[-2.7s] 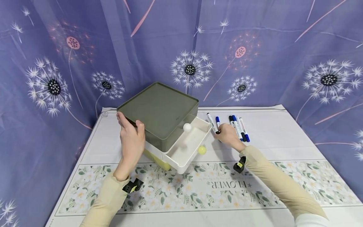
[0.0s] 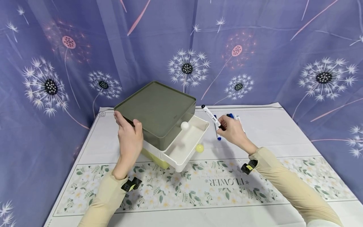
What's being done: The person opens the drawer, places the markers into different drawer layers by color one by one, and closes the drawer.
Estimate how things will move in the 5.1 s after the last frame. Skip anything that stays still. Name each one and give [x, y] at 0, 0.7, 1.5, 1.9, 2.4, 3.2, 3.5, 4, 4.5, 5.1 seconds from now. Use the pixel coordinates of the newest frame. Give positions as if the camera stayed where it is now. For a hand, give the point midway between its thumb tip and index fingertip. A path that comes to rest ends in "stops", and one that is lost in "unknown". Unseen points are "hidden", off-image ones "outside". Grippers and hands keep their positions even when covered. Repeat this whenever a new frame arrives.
slim white marker with black cap and black tip: [213, 117] [210, 122] [207, 127] [200, 130] [195, 135] [192, 147] [190, 151] stops
right hand: [221, 127] [219, 127] [216, 126] [212, 126] [209, 127] [205, 132] [202, 138] [200, 143] [200, 142] [204, 139]

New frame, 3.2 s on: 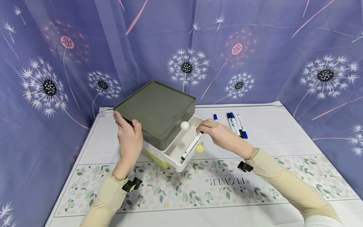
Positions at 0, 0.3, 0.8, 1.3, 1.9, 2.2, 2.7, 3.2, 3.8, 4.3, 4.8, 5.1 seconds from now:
right hand: [205, 132] [202, 138] [200, 142] [200, 142] [204, 138] [207, 131] [216, 120] [229, 110] [234, 118] [235, 126] [236, 132] [233, 130]

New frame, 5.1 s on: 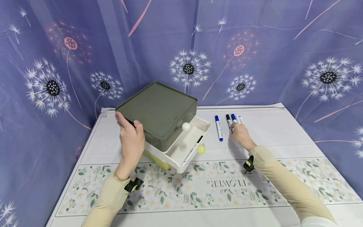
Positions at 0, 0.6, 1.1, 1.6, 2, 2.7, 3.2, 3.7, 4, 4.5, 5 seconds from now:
thick white marker with large black cap: [230, 125] [229, 126] [228, 127] [229, 126] [229, 125] [227, 123] [225, 122] [225, 121] [224, 119] stops

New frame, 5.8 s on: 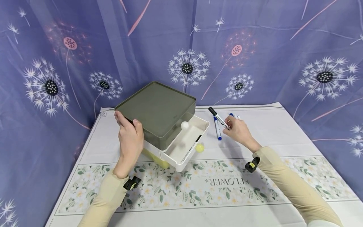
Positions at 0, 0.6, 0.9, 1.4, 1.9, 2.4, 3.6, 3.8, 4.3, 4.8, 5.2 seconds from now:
thick white marker with large black cap: [219, 118] [218, 118] [218, 119] [216, 121] [212, 121] [208, 125] [196, 134] [194, 136] [193, 142] [190, 147] [188, 148]
right hand: [227, 127] [226, 126] [226, 125] [224, 125] [221, 124] [217, 125] [211, 126] [210, 126] [207, 128] [202, 136] [200, 138]

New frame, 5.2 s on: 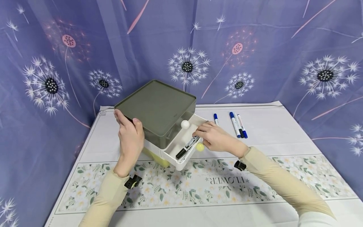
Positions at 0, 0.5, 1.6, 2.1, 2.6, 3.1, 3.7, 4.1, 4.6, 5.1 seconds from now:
right hand: [201, 136] [200, 136] [204, 133] [212, 124] [222, 119] [229, 124] [238, 126] [240, 128] [239, 129] [242, 131]

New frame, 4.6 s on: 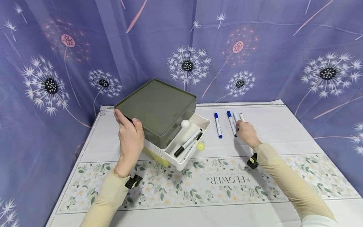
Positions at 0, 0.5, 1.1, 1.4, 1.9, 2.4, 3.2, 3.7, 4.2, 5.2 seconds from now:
white marker with black cap and white end: [237, 120] [237, 122] [236, 124] [237, 122] [236, 122] [235, 122] [232, 123] [228, 123] [225, 123] [222, 123]
right hand: [240, 129] [243, 130] [243, 132] [242, 131] [240, 130] [240, 130] [237, 130] [236, 131] [234, 129] [231, 127]

